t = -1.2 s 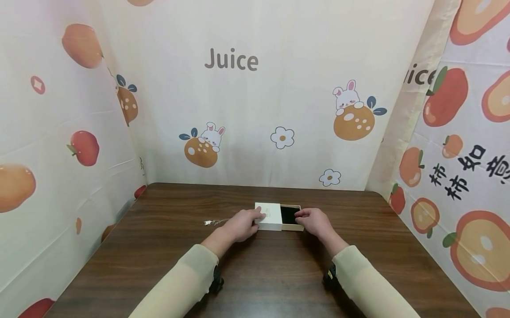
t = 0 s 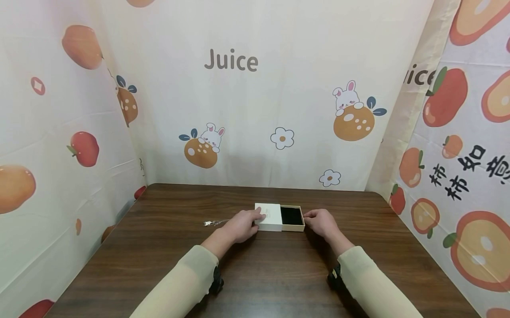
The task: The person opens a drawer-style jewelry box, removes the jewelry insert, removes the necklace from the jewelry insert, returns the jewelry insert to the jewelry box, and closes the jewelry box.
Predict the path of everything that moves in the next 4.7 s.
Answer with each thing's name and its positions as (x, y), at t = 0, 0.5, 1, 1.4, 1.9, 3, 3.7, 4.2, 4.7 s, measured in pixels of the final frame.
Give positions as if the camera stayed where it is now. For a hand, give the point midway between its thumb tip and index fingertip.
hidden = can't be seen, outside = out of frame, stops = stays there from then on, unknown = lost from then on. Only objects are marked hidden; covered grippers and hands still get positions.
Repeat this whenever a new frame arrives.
right hand: (305, 222) (305, 222) (305, 222) (304, 221) (302, 221) (299, 221) (298, 221) (295, 221) (291, 220)

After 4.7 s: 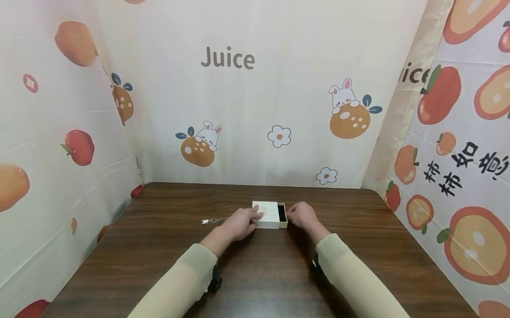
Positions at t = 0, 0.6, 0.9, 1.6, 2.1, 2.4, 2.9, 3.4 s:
white drawer-style jewelry box: (269, 215) (267, 214) (266, 214) (266, 215) (266, 214) (267, 214) (263, 207) (259, 194)
left hand: (260, 221) (259, 221) (259, 220) (260, 220) (260, 221) (266, 219) (277, 224) (272, 207)

